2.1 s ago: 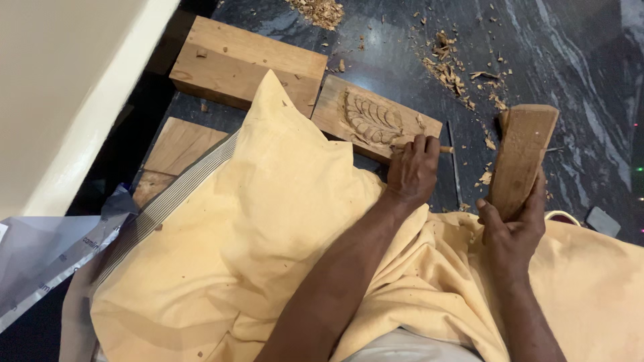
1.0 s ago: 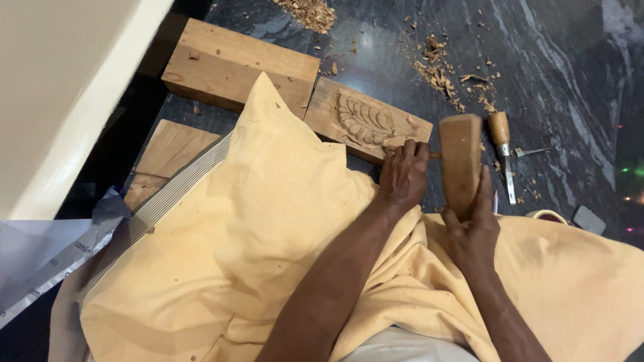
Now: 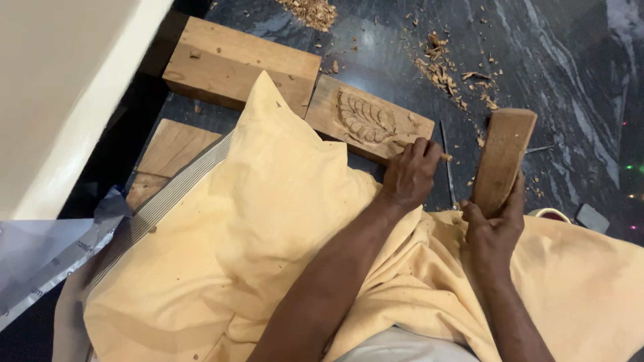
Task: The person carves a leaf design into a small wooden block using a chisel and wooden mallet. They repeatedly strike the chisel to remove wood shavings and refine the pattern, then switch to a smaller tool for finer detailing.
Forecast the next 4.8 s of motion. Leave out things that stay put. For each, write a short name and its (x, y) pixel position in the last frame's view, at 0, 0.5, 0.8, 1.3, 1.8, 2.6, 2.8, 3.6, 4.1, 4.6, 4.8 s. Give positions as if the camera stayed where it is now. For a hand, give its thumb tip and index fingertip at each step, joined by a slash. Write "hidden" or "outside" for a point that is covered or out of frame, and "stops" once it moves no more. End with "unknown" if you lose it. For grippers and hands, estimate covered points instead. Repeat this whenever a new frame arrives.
wooden mallet block: (502, 163) (503, 162) (496, 159) (487, 162) (492, 164) (450, 171) (472, 167) (500, 168) (491, 168) (469, 169) (447, 173)
slim wooden-handled carving chisel: (421, 150) (411, 147) (412, 146) (426, 151) (410, 155) (402, 154) (402, 152) (405, 154) (401, 152) (400, 154) (399, 156)
left hand: (426, 162)/(434, 152) (414, 158)/(421, 145) (417, 156)/(421, 146) (431, 161)/(436, 148) (414, 165)/(419, 153) (412, 167)/(417, 150) (411, 164)/(414, 153) (411, 168)/(416, 154) (409, 164)/(412, 152) (412, 170)/(412, 156) (408, 170)/(409, 149)
right hand: (465, 205)/(513, 164) (464, 205)/(518, 163) (460, 201)/(517, 161) (456, 203)/(501, 159) (461, 208)/(505, 165) (441, 216)/(470, 187) (450, 207)/(485, 185) (459, 207)/(500, 184) (456, 208)/(500, 181) (449, 208)/(485, 188) (440, 215)/(467, 193)

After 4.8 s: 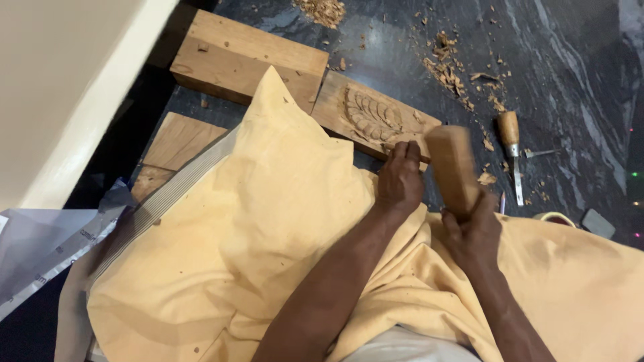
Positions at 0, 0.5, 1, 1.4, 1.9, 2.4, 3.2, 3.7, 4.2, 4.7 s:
wooden mallet block: (455, 171) (447, 178) (456, 178) (478, 159) (431, 95) (436, 140) (469, 135) (515, 143) (514, 150) (508, 151)
slim wooden-handled carving chisel: (406, 153) (401, 157) (394, 155) (364, 129) (338, 114) (331, 111) (356, 101) (386, 106) (390, 110) (387, 112)
wooden block with leaf carving: (375, 117) (375, 117) (375, 117) (375, 117) (380, 122) (430, 127) (417, 159) (427, 153) stops
left hand: (415, 167)/(417, 146) (409, 167)/(413, 147) (405, 168)/(409, 144) (373, 122)/(375, 115) (345, 105)/(346, 99) (341, 106)/(339, 95) (366, 96)/(366, 101) (392, 113)/(393, 110) (393, 112)/(395, 110) (396, 119)/(392, 110)
right hand: (446, 213)/(475, 191) (446, 210)/(475, 191) (449, 205)/(481, 187) (452, 198)/(481, 183) (422, 136)/(442, 113) (417, 172)/(442, 169) (458, 167)/(485, 159) (492, 172)/(508, 166) (488, 170)/(498, 172) (483, 171)/(492, 172)

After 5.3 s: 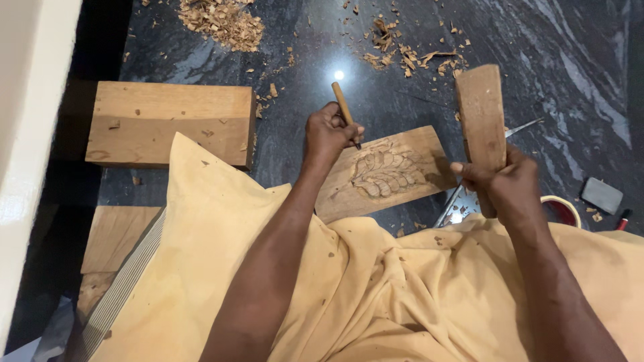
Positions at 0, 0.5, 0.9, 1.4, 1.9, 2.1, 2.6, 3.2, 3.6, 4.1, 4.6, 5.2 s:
wooden mallet block: (483, 131) (441, 27) (381, 65) (375, 46) (371, 58) (382, 31) (442, 23) (410, 29) (377, 69) (446, 31) (476, 27) (396, 77)
slim wooden-handled carving chisel: (346, 116) (360, 118) (356, 119) (356, 119) (359, 125) (366, 126) (361, 123) (367, 124) (372, 127) (372, 122) (375, 124) (385, 131)
left hand: (358, 126)/(354, 118) (368, 131)/(364, 121) (362, 129)/(358, 123) (364, 132)/(362, 122) (368, 140)/(365, 128) (370, 137)/(369, 127) (371, 134)/(366, 126) (375, 134)/(371, 127) (379, 138)/(377, 127) (384, 133)/(382, 121) (384, 134)/(381, 128) (392, 140)/(390, 132)
right hand: (458, 165)/(475, 147) (420, 64)/(437, 8) (428, 74)/(410, 31) (404, 71)/(393, 24) (401, 76)/(391, 30) (406, 79)/(409, 17) (431, 61)/(458, 19) (418, 67)/(418, 27) (415, 75)/(394, 40) (449, 73)/(472, 19) (454, 51)/(482, 12) (438, 88)/(420, 43)

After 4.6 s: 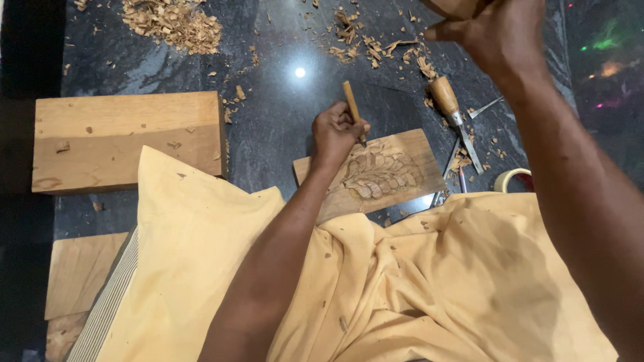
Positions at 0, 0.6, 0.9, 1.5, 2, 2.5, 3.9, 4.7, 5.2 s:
wooden mallet block: (455, 7) (374, 63) (444, 20) (436, 11) (361, 64) (497, 75) (463, 168) (508, 145) (514, 138)
slim wooden-handled carving chisel: (355, 113) (365, 119) (358, 113) (359, 119) (362, 128) (371, 128) (403, 157) (374, 122) (381, 125)
left hand: (365, 122)/(361, 116) (373, 128)/(371, 120) (369, 127)/(366, 116) (367, 127)/(363, 121) (373, 130)/(367, 131) (387, 129)/(385, 127) (401, 156)/(411, 144) (383, 126)/(388, 121) (390, 131)/(391, 133)
right hand: (433, 33)/outside (417, 73)/(397, 26) (433, 39)/(450, 2) (418, 35)/(428, 8) (397, 65)/(374, 35) (474, 136)/(511, 86) (477, 205)/(505, 166) (488, 192)/(523, 161) (492, 182)/(543, 152)

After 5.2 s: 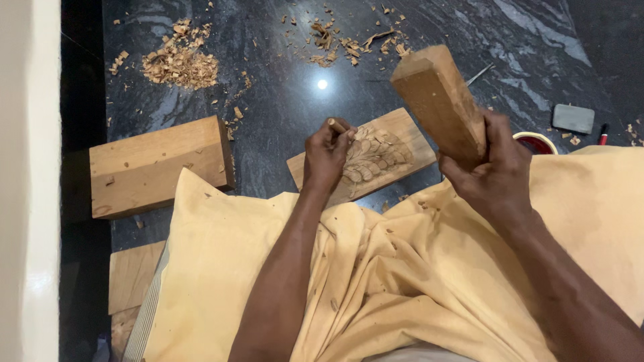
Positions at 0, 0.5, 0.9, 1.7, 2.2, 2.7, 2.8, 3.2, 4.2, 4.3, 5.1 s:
wooden mallet block: (443, 108) (441, 82) (414, 108) (444, 92) (390, 128) (422, 111) (420, 111) (414, 99) (356, 99) (361, 107) (395, 87)
slim wooden-handled carving chisel: (340, 129) (342, 132) (349, 135) (337, 123) (349, 132) (328, 120) (329, 120) (336, 119) (341, 124) (335, 122) (341, 120)
left hand: (350, 132)/(352, 133) (352, 132)/(352, 135) (345, 135)/(346, 126) (343, 125)/(347, 122) (349, 148)/(351, 136) (335, 125)/(338, 113) (337, 125)/(341, 115) (342, 125)/(346, 118) (338, 141)/(344, 124) (338, 134)/(342, 124) (344, 129)/(347, 123)
right hand: (440, 154)/(471, 112) (435, 132)/(476, 94) (429, 154)/(442, 109) (440, 141)/(471, 96) (414, 165)/(415, 120) (431, 158)/(450, 111) (430, 157)/(448, 110) (424, 143)/(444, 95) (392, 137)/(379, 80) (395, 143)/(389, 82) (405, 136)/(425, 74)

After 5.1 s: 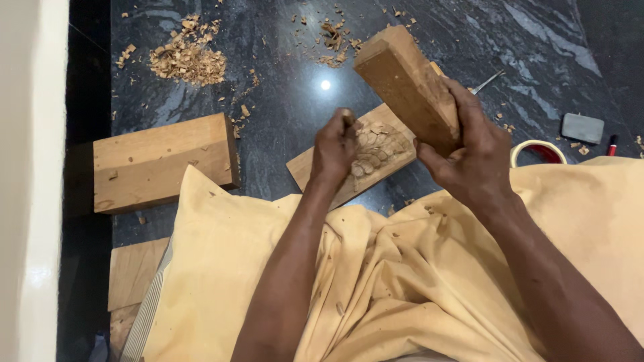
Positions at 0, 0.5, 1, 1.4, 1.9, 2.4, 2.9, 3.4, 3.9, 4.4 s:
wooden mallet block: (411, 90) (404, 116) (405, 111) (382, 125) (413, 117) (401, 137) (397, 137) (398, 137) (380, 131) (405, 125)
slim wooden-handled carving chisel: (350, 121) (324, 117) (334, 118) (349, 132) (268, 110) (309, 121) (314, 121) (317, 122) (343, 131) (327, 130)
wooden block with leaf carving: (361, 154) (361, 154) (361, 154) (361, 154) (361, 154) (342, 156) (333, 156) stops
left hand: (353, 130)/(356, 124) (331, 119)/(333, 111) (344, 120)/(344, 123) (358, 128)/(356, 123) (272, 105)/(275, 106) (319, 126)/(318, 127) (323, 128)/(325, 124) (330, 128)/(330, 127) (342, 138)/(341, 131) (327, 131)/(327, 122)
right hand: (418, 141)/(443, 78) (417, 162)/(433, 103) (414, 155)/(435, 99) (407, 160)/(417, 104) (418, 166)/(438, 112) (400, 181)/(423, 139) (397, 180)/(420, 137) (398, 180)/(419, 139) (399, 170)/(415, 121) (404, 172)/(427, 125)

